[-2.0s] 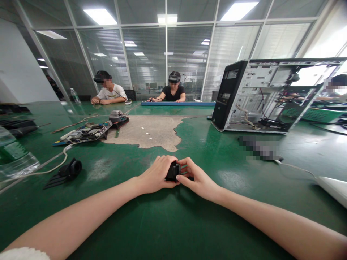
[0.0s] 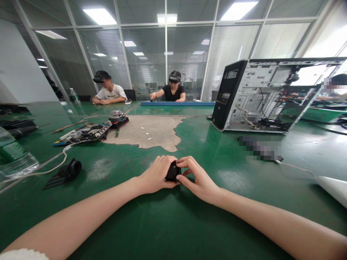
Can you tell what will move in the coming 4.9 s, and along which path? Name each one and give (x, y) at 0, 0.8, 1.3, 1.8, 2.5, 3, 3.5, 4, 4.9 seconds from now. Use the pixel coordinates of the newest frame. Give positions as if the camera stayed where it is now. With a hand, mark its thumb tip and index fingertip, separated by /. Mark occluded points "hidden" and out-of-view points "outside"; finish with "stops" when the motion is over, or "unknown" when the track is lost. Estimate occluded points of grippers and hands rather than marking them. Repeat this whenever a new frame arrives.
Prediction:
right hand: (180, 178)/(177, 169) (179, 176)/(177, 166) (179, 176)/(177, 166) (180, 174)/(177, 166) (179, 175)/(177, 166) (179, 175)/(178, 165) (180, 175)/(178, 167) (179, 176)/(177, 168) (178, 169)/(178, 162)

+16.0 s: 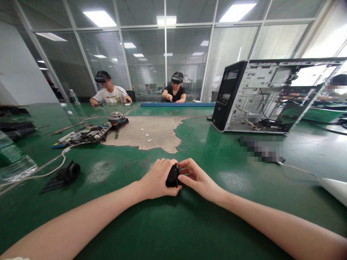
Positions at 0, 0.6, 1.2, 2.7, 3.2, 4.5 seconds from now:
left hand: (178, 186)/(179, 166) (178, 186)/(179, 166) (177, 186)/(179, 166) (177, 186)/(179, 166) (177, 186)/(179, 166) (177, 179)/(174, 161)

